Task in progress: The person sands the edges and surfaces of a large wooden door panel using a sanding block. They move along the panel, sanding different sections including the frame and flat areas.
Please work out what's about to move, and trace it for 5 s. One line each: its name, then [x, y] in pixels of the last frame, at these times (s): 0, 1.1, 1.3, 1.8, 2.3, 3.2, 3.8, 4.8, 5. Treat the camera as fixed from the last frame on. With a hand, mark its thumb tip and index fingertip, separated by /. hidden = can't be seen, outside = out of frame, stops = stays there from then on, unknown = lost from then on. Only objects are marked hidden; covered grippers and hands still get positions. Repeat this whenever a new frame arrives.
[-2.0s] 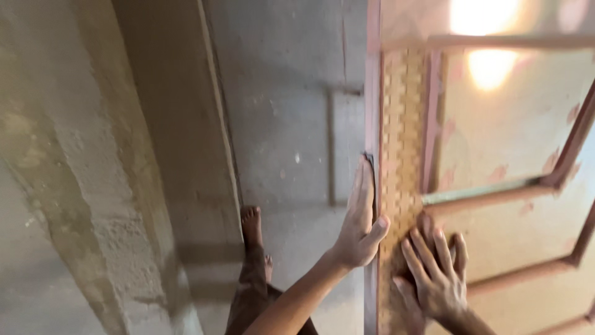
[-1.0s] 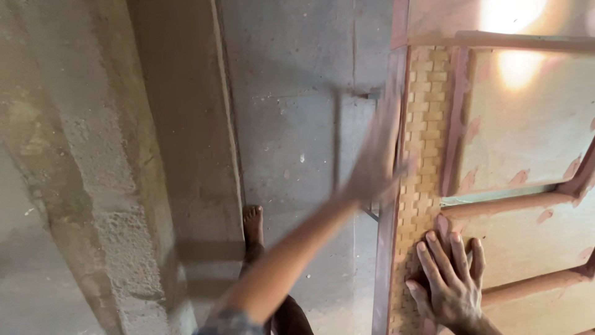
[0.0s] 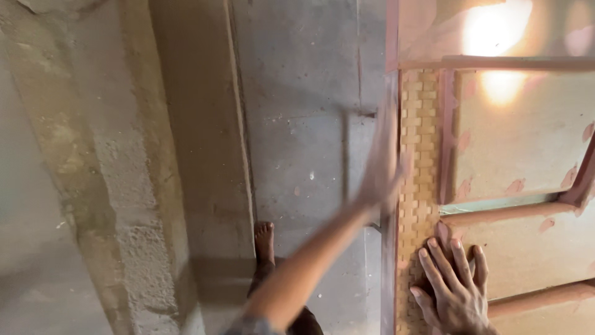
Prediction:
folded dark grey sandpaper: hidden [387, 183] [387, 203] [385, 243] [381, 307] outside [373, 310] outside outside
left hand: [409, 144]/[387, 91] [409, 203]/[384, 143] [408, 121]/[386, 85] [393, 263]/[377, 213] outside/[374, 297] outside/[377, 330] outside/[377, 316] outside outside
right hand: [413, 283]/[425, 248] [412, 286]/[423, 251] [411, 286]/[423, 251] [413, 284]/[426, 248] [412, 287]/[424, 249] [413, 288]/[424, 244] [416, 295]/[423, 259] [432, 271]/[436, 267] [437, 267]/[440, 261]

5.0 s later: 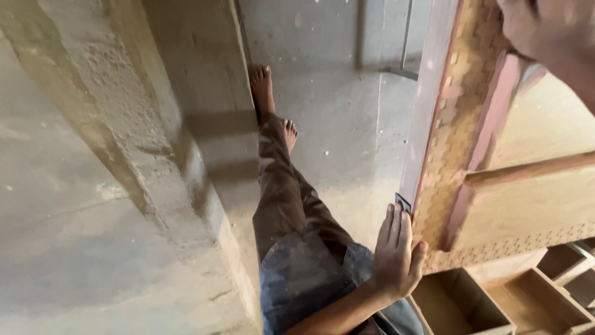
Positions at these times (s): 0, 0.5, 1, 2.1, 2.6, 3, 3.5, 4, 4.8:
folded dark grey sandpaper: [403, 208] outside outside outside hidden hidden outside hidden outside
left hand: [428, 244]/[405, 208] outside outside outside unknown
right hand: [516, 2]/outside outside outside outside outside unknown

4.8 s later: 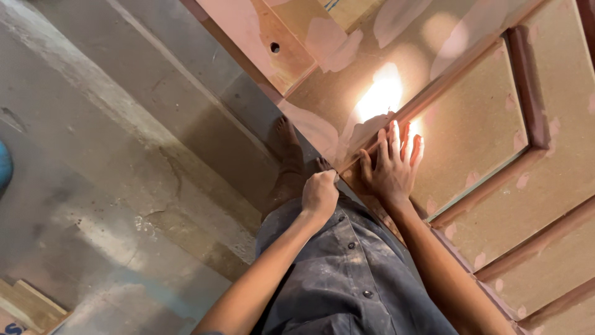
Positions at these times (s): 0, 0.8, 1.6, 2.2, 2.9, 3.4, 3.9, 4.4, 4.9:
folded dark grey sandpaper: [336, 175] [326, 175] [334, 175] [327, 168] hidden hidden [247, 80] [225, 60] [202, 38]
left hand: [331, 178]/[334, 179] [316, 168]/[315, 156] [322, 159]/[323, 156] [330, 153]/[333, 155] [309, 140]/[316, 141] [283, 118]/[291, 117] [266, 88]/[254, 85] [232, 51]/[219, 45] [187, 6]/[177, 6]
right hand: [361, 151]/[383, 129] [359, 152]/[381, 131] [358, 150]/[380, 130] [359, 151]/[380, 130] [363, 153]/[381, 132] [361, 150]/[379, 128] [356, 150]/[373, 127] [268, 33]/[276, 7] [255, 13]/outside

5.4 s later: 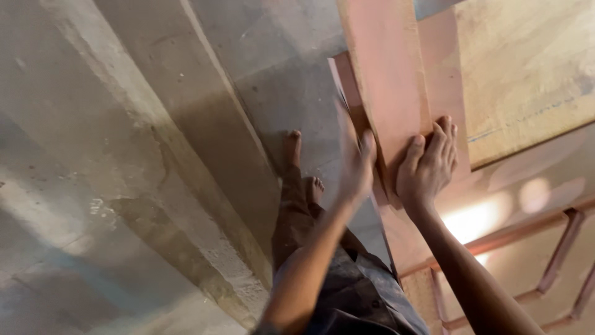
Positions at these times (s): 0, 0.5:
folded dark grey sandpaper: [342, 105] [349, 139]
left hand: [366, 130]/[336, 97] [365, 152]/[342, 119]

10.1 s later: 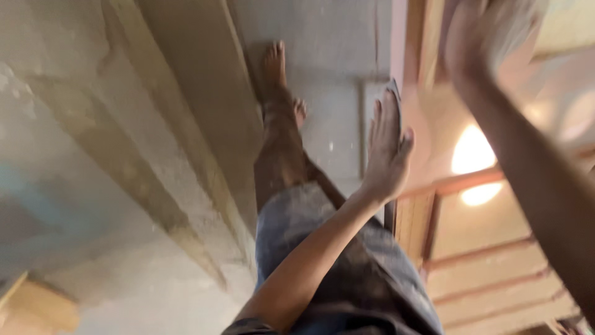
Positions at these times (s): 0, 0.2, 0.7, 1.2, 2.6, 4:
folded dark grey sandpaper: [395, 98] outside outside [512, 221] [381, 310] [426, 248]
left hand: [408, 124]/[387, 88] outside outside [532, 238]/[520, 231] [391, 296]/[414, 306] [396, 228]/[438, 200]
right hand: outside outside outside [533, 221]/[517, 196] [383, 318]/[384, 313] [404, 250]/[434, 248]

